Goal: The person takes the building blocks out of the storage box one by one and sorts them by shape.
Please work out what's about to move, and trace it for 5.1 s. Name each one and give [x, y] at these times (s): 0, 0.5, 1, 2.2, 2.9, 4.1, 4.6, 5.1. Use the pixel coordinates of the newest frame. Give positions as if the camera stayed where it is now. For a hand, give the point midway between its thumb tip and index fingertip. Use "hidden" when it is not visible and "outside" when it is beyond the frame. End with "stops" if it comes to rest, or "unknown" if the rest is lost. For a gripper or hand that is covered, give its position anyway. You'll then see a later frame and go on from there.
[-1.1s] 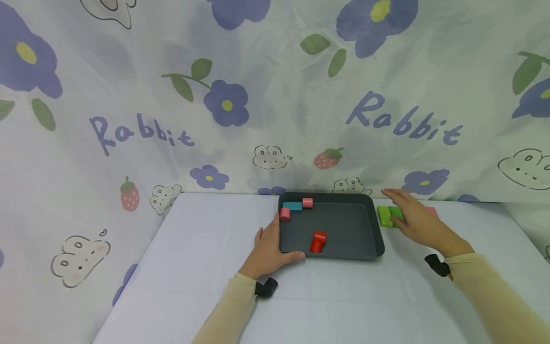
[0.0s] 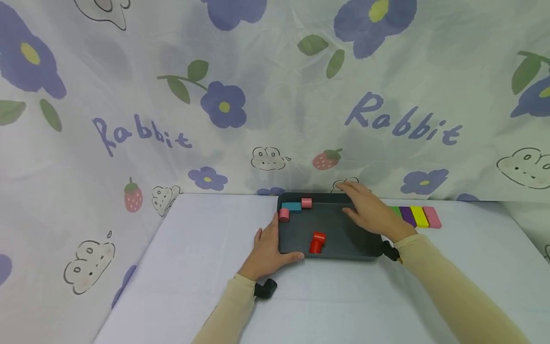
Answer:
teal rectangular block: [291, 206] [291, 206] [291, 206] [289, 211] [293, 210] [296, 209] [305, 207] [314, 208]
right hand: [331, 198] [312, 196] [298, 200] [279, 213] [283, 213] [285, 211] [291, 209] [300, 209]

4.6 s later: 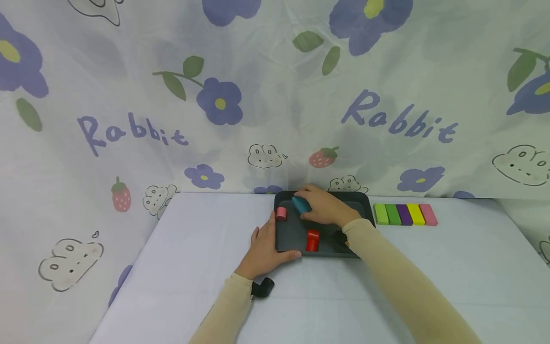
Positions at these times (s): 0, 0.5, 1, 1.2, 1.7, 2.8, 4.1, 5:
teal rectangular block: [302, 204] [311, 205] [320, 206] [326, 207] [342, 208] [369, 207] [406, 209] [436, 208]
right hand: [288, 206] [297, 206] [306, 207] [313, 207] [327, 207] [359, 208] [398, 212] [424, 212]

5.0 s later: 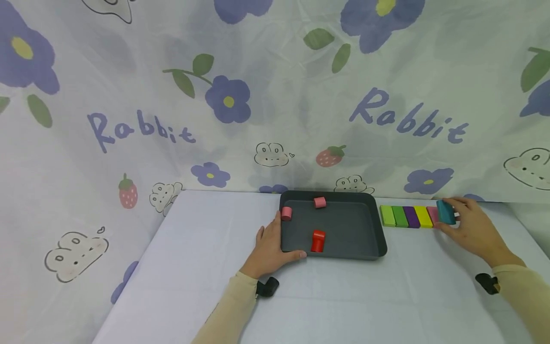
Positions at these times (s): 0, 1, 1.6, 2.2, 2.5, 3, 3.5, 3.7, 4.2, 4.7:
right hand: [433, 216] [444, 214] [443, 215] [442, 219] [441, 220] [435, 216] [417, 211] [408, 212] [387, 215] [363, 214]

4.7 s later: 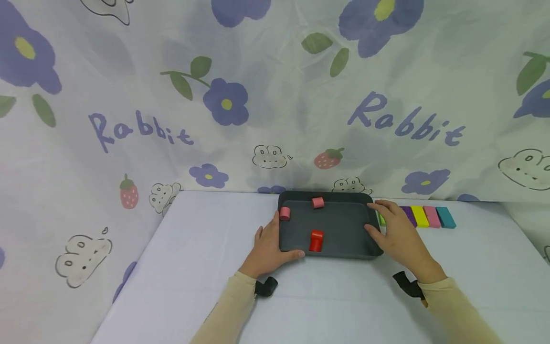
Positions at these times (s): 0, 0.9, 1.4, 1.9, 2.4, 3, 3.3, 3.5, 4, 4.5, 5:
red cylinder block: [317, 235] [317, 235] [317, 235] [316, 238] [317, 235] [326, 227] [331, 224] [337, 221] [355, 223] [370, 226] [383, 233]
right hand: [360, 217] [309, 231] [300, 235] [304, 239] [304, 235] [314, 228] [319, 225] [325, 222] [345, 224] [361, 227] [374, 232]

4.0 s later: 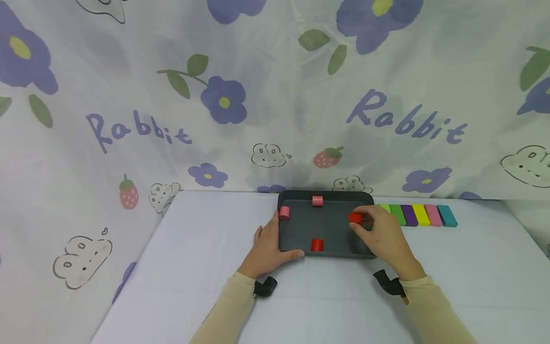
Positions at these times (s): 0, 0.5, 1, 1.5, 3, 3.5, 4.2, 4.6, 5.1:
red cylinder block: [355, 219] [370, 222] [384, 229] [391, 231] [388, 236] stops
right hand: [345, 220] [362, 223] [375, 228] [382, 231] [380, 235] [374, 228] [342, 228] [325, 232] [307, 238]

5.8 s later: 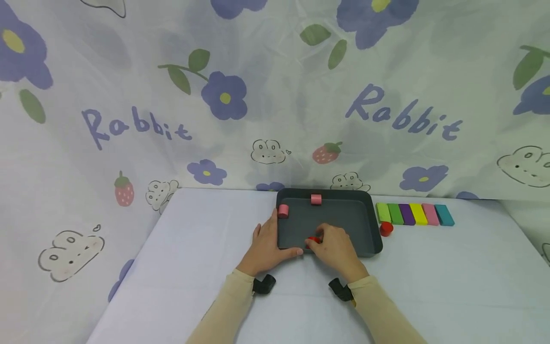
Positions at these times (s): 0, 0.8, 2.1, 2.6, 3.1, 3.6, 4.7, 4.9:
red cylinder block: [315, 240] [315, 238] [336, 221] [353, 217] [369, 215] [383, 216] [402, 221] [403, 223]
right hand: [302, 240] [303, 241] [327, 221] [344, 217] [361, 214] [376, 216] [395, 222] [394, 223]

